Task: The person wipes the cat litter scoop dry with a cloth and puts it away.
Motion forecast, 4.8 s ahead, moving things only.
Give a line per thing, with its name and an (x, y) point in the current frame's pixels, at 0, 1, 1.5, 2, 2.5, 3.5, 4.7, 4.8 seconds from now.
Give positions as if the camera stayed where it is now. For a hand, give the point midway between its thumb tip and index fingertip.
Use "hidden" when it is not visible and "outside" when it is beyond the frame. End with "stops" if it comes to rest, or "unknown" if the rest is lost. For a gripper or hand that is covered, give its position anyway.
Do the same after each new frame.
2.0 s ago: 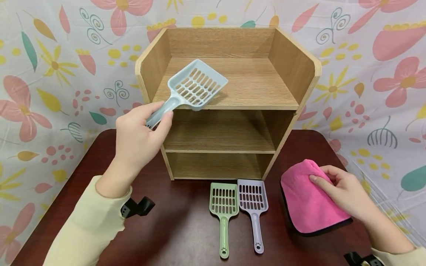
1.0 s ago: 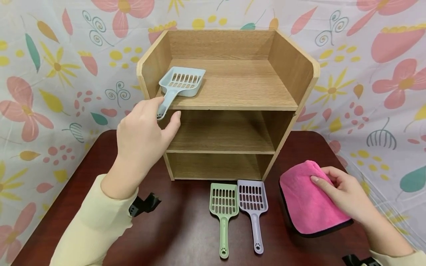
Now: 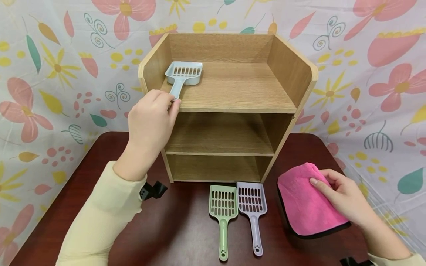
pink cloth with black trim: (310, 201) (309, 201) (306, 200) (304, 199) (302, 198) (297, 196) stops
left hand: (183, 99) (184, 92) (188, 94) (188, 120) (197, 152) (216, 187) (215, 203) (214, 200)
right hand: (318, 181) (317, 182) (317, 181) (316, 181) (314, 181) (308, 179) stops

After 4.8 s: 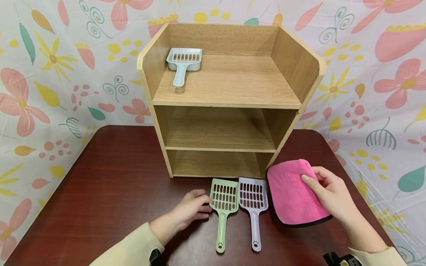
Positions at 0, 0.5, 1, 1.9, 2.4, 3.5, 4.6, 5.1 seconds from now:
green litter scoop: (224, 205) (225, 203) (225, 203) (222, 203) (217, 202) (221, 189) (224, 188) (231, 197)
lavender litter scoop: (254, 203) (254, 202) (255, 204) (255, 204) (255, 204) (255, 204) (262, 218) (265, 212)
pink cloth with black trim: (297, 193) (297, 193) (297, 193) (296, 194) (293, 193) (260, 178) (251, 188) (253, 190)
left hand: (215, 196) (216, 202) (224, 212) (228, 214) (222, 213) (209, 204) (218, 192) (220, 198)
right hand: (309, 177) (309, 177) (309, 177) (310, 177) (306, 177) (268, 168) (254, 170) (252, 178)

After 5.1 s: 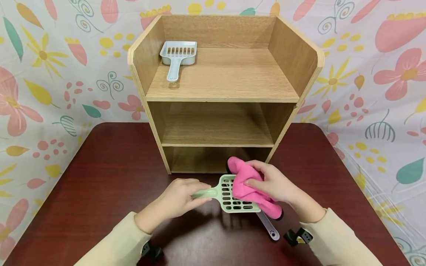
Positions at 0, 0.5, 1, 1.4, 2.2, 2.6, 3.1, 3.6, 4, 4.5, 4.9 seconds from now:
green litter scoop: (229, 194) (230, 192) (232, 193) (226, 186) (231, 189) (224, 181) (223, 176) (221, 170) (221, 170) (224, 177) (222, 163)
pink cloth with black trim: (252, 186) (246, 185) (244, 184) (253, 183) (245, 181) (250, 177) (253, 179) (252, 186) (252, 188) (255, 180) (251, 175)
left hand: (218, 195) (219, 193) (221, 191) (214, 187) (219, 188) (212, 182) (211, 179) (210, 174) (210, 176) (214, 180) (211, 170)
right hand: (250, 174) (243, 175) (242, 175) (251, 170) (243, 171) (252, 162) (256, 164) (257, 168) (258, 170) (259, 162) (260, 159)

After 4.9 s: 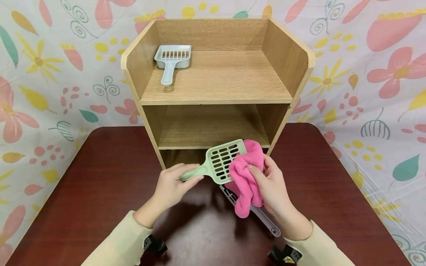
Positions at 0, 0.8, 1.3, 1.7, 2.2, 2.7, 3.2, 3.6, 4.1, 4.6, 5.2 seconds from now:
green litter scoop: (218, 165) (225, 158) (226, 161) (228, 157) (229, 160) (223, 169) (224, 178) (225, 180) (223, 183) (226, 187) (227, 186)
pink cloth with black trim: (248, 176) (236, 175) (250, 168) (237, 175) (238, 175) (252, 172) (251, 180) (253, 182) (260, 172) (242, 187) (240, 184)
left hand: (207, 172) (217, 172) (219, 175) (221, 172) (221, 175) (214, 179) (216, 183) (216, 185) (212, 186) (215, 187) (217, 186)
right hand: (256, 160) (255, 162) (269, 153) (256, 161) (259, 159) (265, 157) (254, 163) (257, 165) (262, 160) (239, 181) (233, 185)

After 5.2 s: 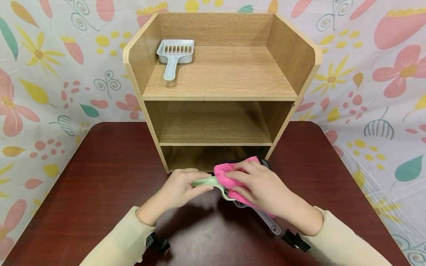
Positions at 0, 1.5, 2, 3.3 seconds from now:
pink cloth with black trim: (242, 183) (255, 193) (257, 192) (252, 192)
right hand: (235, 183) (243, 189) (242, 185) (237, 184)

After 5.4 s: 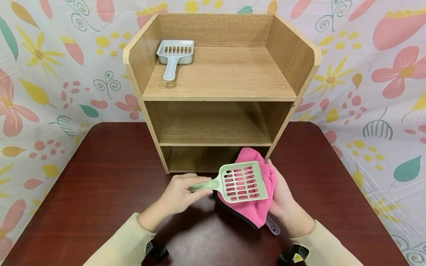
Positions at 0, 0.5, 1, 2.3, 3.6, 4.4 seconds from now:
green litter scoop: (232, 183) (232, 182) (229, 183) (225, 183) (221, 178) (232, 176)
pink cloth with black trim: hidden (241, 186) hidden (252, 184) (257, 182) (235, 194)
left hand: (218, 187) (219, 186) (217, 187) (212, 188) (209, 183) (217, 181)

